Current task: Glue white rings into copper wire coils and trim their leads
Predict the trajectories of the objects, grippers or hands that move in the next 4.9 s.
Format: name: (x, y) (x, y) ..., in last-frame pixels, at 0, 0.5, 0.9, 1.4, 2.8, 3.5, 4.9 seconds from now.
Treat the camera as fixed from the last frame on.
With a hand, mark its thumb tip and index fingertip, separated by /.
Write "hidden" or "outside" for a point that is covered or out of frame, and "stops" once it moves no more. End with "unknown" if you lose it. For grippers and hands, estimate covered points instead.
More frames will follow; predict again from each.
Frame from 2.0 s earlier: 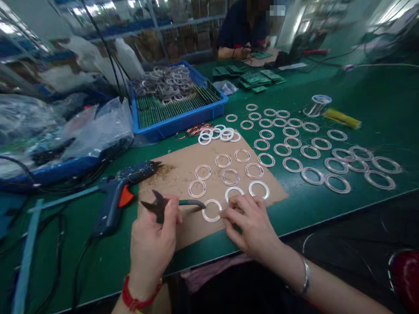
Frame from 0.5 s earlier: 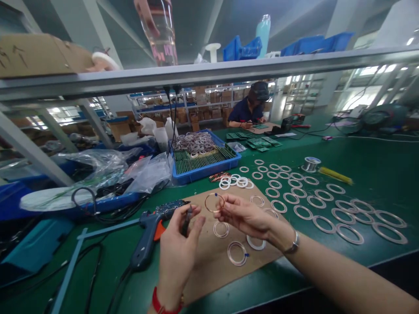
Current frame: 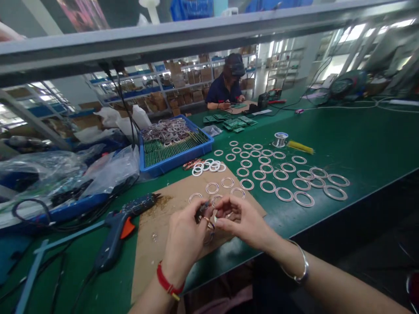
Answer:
green-handled wire cutters: (202, 211) (213, 209) (221, 210) (217, 210) (197, 214) (189, 202) (143, 209)
copper wire coil: (211, 222) (228, 215) (231, 215) (223, 219) stops
left hand: (209, 210)/(211, 206) (230, 212)/(222, 203) (223, 212)/(226, 206) (215, 212)/(218, 205) (206, 210)/(205, 210) (196, 196)/(195, 202) (152, 202)/(149, 198)
right hand: (212, 225)/(215, 211) (237, 214)/(237, 215) (241, 213)/(238, 213) (234, 219)/(233, 220) (235, 224)/(231, 222) (235, 223)/(230, 221) (179, 165)/(180, 164)

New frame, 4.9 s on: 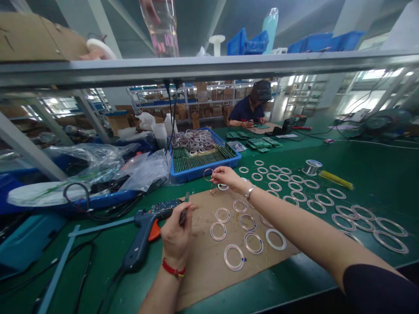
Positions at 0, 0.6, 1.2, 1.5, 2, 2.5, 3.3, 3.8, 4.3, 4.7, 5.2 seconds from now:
green-handled wire cutters: (184, 215) (182, 200) (159, 205) (212, 216) (285, 229) (279, 218) (262, 215) (219, 209) (189, 272) (190, 262) (191, 250)
copper wire coil: (209, 174) (197, 189) (181, 191) (226, 212) (279, 235) (272, 239) (276, 240) stops
small copper wire coil: (213, 190) (192, 209) (202, 188) (206, 180) stops
white ring with copper coil: (258, 203) (258, 203) (258, 203) (258, 203) (258, 203) (258, 203) (258, 203) (258, 203) (258, 203) (258, 203) (261, 194)
left hand: (192, 209)/(190, 204) (198, 195)/(190, 189) (179, 198)/(168, 190) (227, 217)/(222, 206) (279, 231)/(280, 229) (282, 221)/(280, 214) (272, 216)/(266, 215) (241, 210)/(235, 202) (177, 269)/(192, 254) (247, 197)/(251, 192) (261, 199)/(263, 183)
right hand: (212, 176)/(214, 175) (203, 192)/(197, 198) (203, 172)/(197, 164) (231, 209)/(227, 216) (293, 236)/(293, 241) (290, 241)/(290, 242) (297, 248)/(290, 243) (296, 247)/(288, 241) (309, 213)/(300, 209) (286, 177)/(280, 172) (290, 177)/(287, 170)

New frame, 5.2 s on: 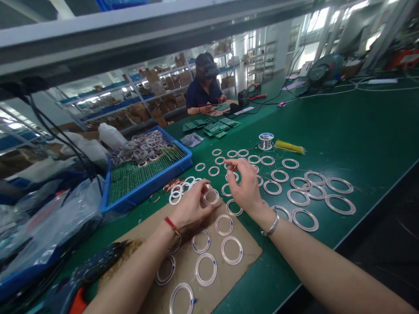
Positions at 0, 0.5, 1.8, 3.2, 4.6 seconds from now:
white ring with copper coil: (211, 197) (196, 212) (351, 156) hidden (328, 176)
white ring with copper coil: (193, 220) (193, 220) (193, 220) (169, 229) (215, 180)
left hand: (211, 204)/(210, 184) (199, 221)/(186, 195) (185, 244)/(188, 235) (173, 236)/(164, 216) (161, 231)/(159, 236)
right hand: (229, 172)/(225, 164) (199, 213)/(201, 210) (353, 155)/(357, 154) (174, 231)/(180, 222) (214, 178)/(217, 175)

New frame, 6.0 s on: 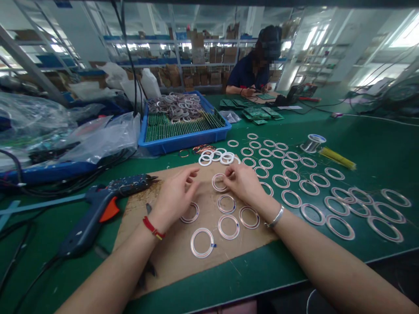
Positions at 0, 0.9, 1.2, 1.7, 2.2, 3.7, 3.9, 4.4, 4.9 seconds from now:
white ring with copper coil: (221, 182) (215, 194) (215, 199) (209, 207) (241, 131) (234, 137) stops
white ring with copper coil: (190, 212) (190, 212) (190, 212) (190, 212) (190, 212) (189, 211) (190, 189) (199, 197) (190, 242)
left hand: (200, 183)/(200, 171) (213, 190)/(210, 190) (212, 191)/(214, 191) (195, 175)/(191, 189) (190, 180)/(182, 187) (186, 218)/(195, 197) (193, 202)/(190, 178) (196, 197)/(195, 191) (190, 190)/(188, 198)
right hand: (223, 178)/(226, 179) (216, 185)/(217, 184) (215, 191)/(216, 189) (212, 199)/(222, 187) (244, 131)/(246, 131) (214, 179)/(211, 177) (213, 179)/(215, 171) (198, 194)/(203, 188) (193, 224)/(191, 215)

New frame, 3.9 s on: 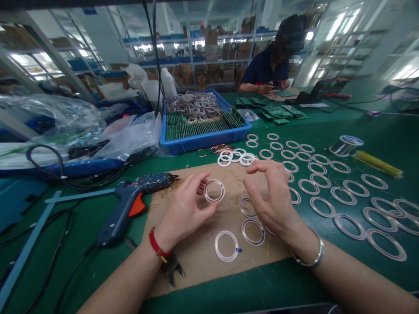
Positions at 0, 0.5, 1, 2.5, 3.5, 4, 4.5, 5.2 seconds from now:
white ring with copper coil: (214, 190) (224, 199) (219, 246) (336, 239) stops
white ring with copper coil: (249, 207) (249, 207) hidden (247, 199) (228, 199) (225, 212) (226, 216) (384, 265)
left hand: (217, 204)/(214, 179) (221, 199)/(219, 192) (215, 192)/(210, 199) (201, 194)/(211, 190) (229, 207)/(224, 190) (225, 203)/(224, 201) (213, 190)/(206, 203) (223, 202)/(213, 209)
right hand: (242, 182)/(243, 174) (226, 196)/(228, 190) (224, 228)/(220, 218) (253, 194)/(253, 193) (231, 193)/(231, 190) (228, 205)/(228, 204) (230, 212)/(234, 198) (396, 259)/(389, 258)

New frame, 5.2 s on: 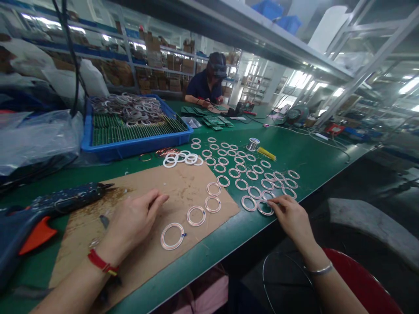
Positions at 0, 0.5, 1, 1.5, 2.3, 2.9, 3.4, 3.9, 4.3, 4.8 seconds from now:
white ring with copper coil: (173, 235) (173, 235) (173, 235) (174, 220) (173, 212) (172, 210) (165, 192) (174, 196) (163, 221) (236, 157)
left hand: (166, 196)/(157, 207) (157, 198)/(158, 204) (166, 249)/(180, 222) (175, 228)/(181, 205) (176, 219)/(179, 197) (176, 218)/(178, 196) (168, 200)/(161, 179) (164, 197)/(168, 190) (160, 192)/(156, 206) (157, 196)/(163, 189)
right hand: (270, 202)/(269, 204) (264, 202)/(269, 207) (260, 203)/(267, 206) (261, 200)/(271, 209) (269, 201)/(277, 209) (275, 197)/(273, 202) (173, 202)/(175, 189) (172, 193)/(168, 192) (164, 211)/(156, 210) (237, 153)/(239, 155)

